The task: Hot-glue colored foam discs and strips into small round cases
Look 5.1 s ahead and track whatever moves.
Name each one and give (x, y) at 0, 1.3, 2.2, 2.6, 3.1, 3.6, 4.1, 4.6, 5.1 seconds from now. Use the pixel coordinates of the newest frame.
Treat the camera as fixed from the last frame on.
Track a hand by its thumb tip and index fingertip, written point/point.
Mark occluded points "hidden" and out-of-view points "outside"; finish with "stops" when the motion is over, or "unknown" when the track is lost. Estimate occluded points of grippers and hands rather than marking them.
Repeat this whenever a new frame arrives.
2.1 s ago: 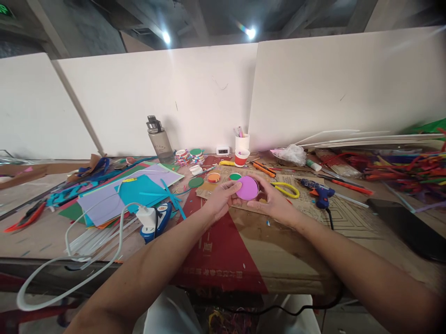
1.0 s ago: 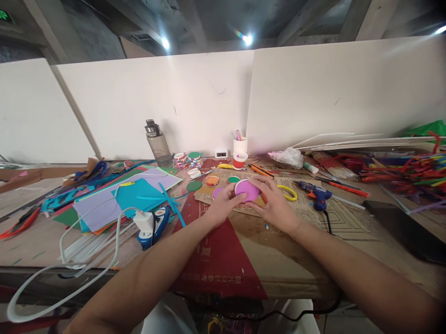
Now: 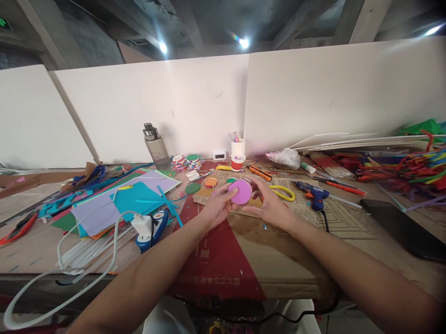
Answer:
red paper case half with purple foam disc: (241, 192) (254, 181) (249, 184) (255, 183) (248, 195) (247, 199) (247, 201) (246, 203) (245, 207)
white paper case half with green foam disc: hidden hidden (252, 181) (257, 180) (248, 190) (245, 193) (246, 196) (244, 197) (243, 201)
left hand: (241, 190)/(242, 186) (228, 185)/(227, 182) (235, 191)/(236, 186) (234, 184)/(236, 184) (241, 192)/(241, 190) (244, 198)/(243, 198) (244, 199)/(244, 199) (245, 201)/(242, 203) (236, 191)/(247, 198)
right hand: (242, 207)/(243, 177) (257, 184)/(256, 181) (252, 187)/(254, 183) (257, 188)/(259, 183) (251, 197)/(251, 192) (248, 200)/(247, 197) (248, 201)/(247, 199) (248, 198)/(245, 198) (246, 201)/(245, 202)

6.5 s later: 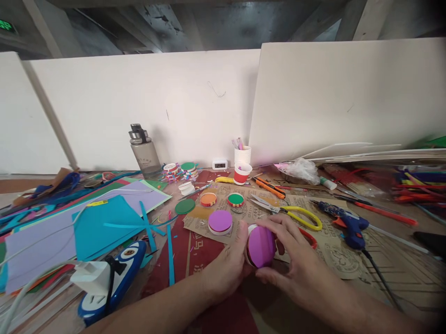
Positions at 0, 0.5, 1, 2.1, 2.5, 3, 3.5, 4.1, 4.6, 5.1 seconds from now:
red paper case half with purple foam disc: (260, 247) (262, 243) (260, 244) (261, 241) (260, 235) (278, 209) (278, 211) (267, 223) (270, 229) (267, 231)
white paper case half with green foam disc: (251, 244) (250, 245) (249, 246) (250, 244) (250, 238) (250, 228) (244, 226) (238, 220) (241, 220) (252, 230)
left hand: (243, 221)/(277, 236) (244, 217)/(274, 225) (245, 216)/(273, 226) (254, 222)/(272, 227) (251, 216)/(271, 220) (244, 212)/(264, 229) (238, 212)/(261, 225) (229, 204)/(247, 204) (238, 208)/(246, 201) (248, 216)/(259, 206)
right hand: (260, 266)/(254, 225) (261, 260)/(257, 223) (261, 261)/(254, 224) (260, 261)/(252, 223) (260, 259)/(253, 218) (289, 199)/(275, 219) (285, 204)/(274, 221) (268, 233)/(262, 212) (276, 232)/(264, 220) (264, 250)/(261, 214)

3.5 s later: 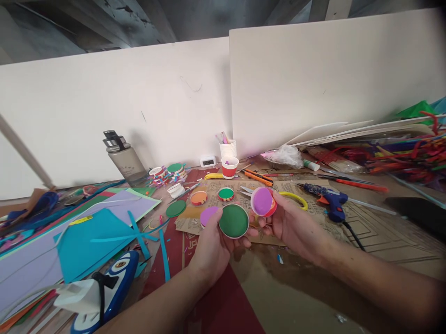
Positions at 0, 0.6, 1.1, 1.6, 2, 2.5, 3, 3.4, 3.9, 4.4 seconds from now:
red paper case half with purple foam disc: (263, 201) (255, 214) (257, 219) (255, 222) (255, 225) (252, 229) (248, 222) (250, 218) stops
white paper case half with green foam disc: (233, 221) (227, 215) (230, 215) (241, 223) (243, 225) (239, 225) (248, 213) (249, 211) (247, 211) (245, 212)
left hand: (227, 208)/(249, 216) (216, 201)/(235, 198) (225, 204)/(233, 196) (235, 210)/(246, 199) (238, 214)/(251, 201) (256, 231)/(256, 210) (251, 224)/(246, 214) (252, 221)/(250, 214) (253, 223)/(253, 220) (255, 225)/(250, 214)
right hand: (269, 193)/(260, 211) (256, 224)/(250, 204) (262, 222)/(251, 212) (253, 240)/(248, 206) (254, 244)/(246, 209) (252, 248)/(242, 214) (251, 230)/(250, 224) (254, 223)/(249, 217) (256, 220)/(255, 221) (257, 216)/(252, 212)

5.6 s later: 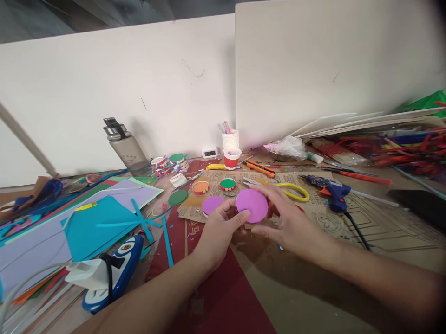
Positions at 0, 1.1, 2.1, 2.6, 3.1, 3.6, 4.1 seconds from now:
red paper case half with purple foam disc: (252, 205) (253, 208) (263, 195) (254, 208) (253, 211) stops
left hand: (253, 211)/(250, 205) (237, 196)/(250, 194) (230, 200)/(240, 189) (246, 214)/(246, 190) (245, 213)/(248, 189) (242, 209)/(252, 194) (237, 197)/(253, 192)
right hand: (252, 223)/(250, 187) (253, 226)/(250, 194) (267, 196)/(263, 196) (255, 226)/(250, 194) (254, 225)/(247, 195) (254, 228)/(247, 198) (256, 228)/(246, 200)

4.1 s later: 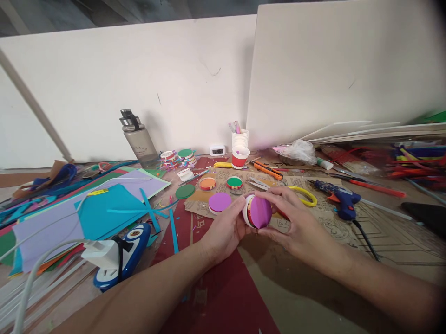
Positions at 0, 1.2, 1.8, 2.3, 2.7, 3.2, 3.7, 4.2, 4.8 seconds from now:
red paper case half with purple foam disc: (259, 212) (260, 210) (260, 210) (269, 198) (276, 191) (274, 192) (273, 194) (263, 201) (266, 201)
white paper case half with green foam disc: (248, 211) (250, 208) (249, 209) (248, 206) (246, 206) (244, 200) (245, 201) (236, 193) (234, 195)
left hand: (245, 194)/(261, 191) (250, 197)/(258, 187) (247, 196)/(259, 191) (255, 207)/(256, 197) (255, 210)/(254, 202) (232, 191)/(244, 188) (236, 192)/(244, 185) (222, 181)/(236, 184) (220, 183)/(239, 187)
right hand: (262, 226)/(255, 197) (263, 222)/(256, 193) (260, 224)/(257, 193) (267, 211)/(272, 184) (283, 193)/(272, 188) (283, 192)/(273, 193) (285, 188)/(272, 198) (262, 211)/(261, 194) (275, 189)/(268, 205)

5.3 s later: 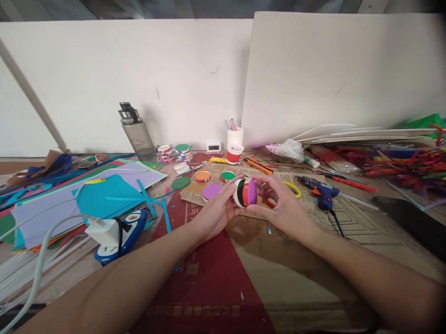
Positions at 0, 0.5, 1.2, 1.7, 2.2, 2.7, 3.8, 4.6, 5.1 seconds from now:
white paper case half with green foam disc: (240, 193) (240, 193) (245, 184) (247, 186) (247, 190) (247, 188) (246, 191) (242, 195) (244, 196)
left hand: (238, 182)/(247, 177) (242, 188)/(251, 182) (248, 199)/(243, 190) (250, 198)/(244, 190) (250, 202)/(246, 194) (252, 200)/(248, 194) (247, 193)/(246, 192) (238, 185)/(255, 191) (245, 190)/(250, 184)
right hand: (246, 206)/(250, 181) (245, 209)/(245, 180) (249, 199)/(249, 195) (251, 198)/(249, 195) (252, 199)/(251, 197) (248, 202)/(250, 197) (247, 205)/(247, 194) (251, 197)/(248, 189) (245, 210)/(246, 185)

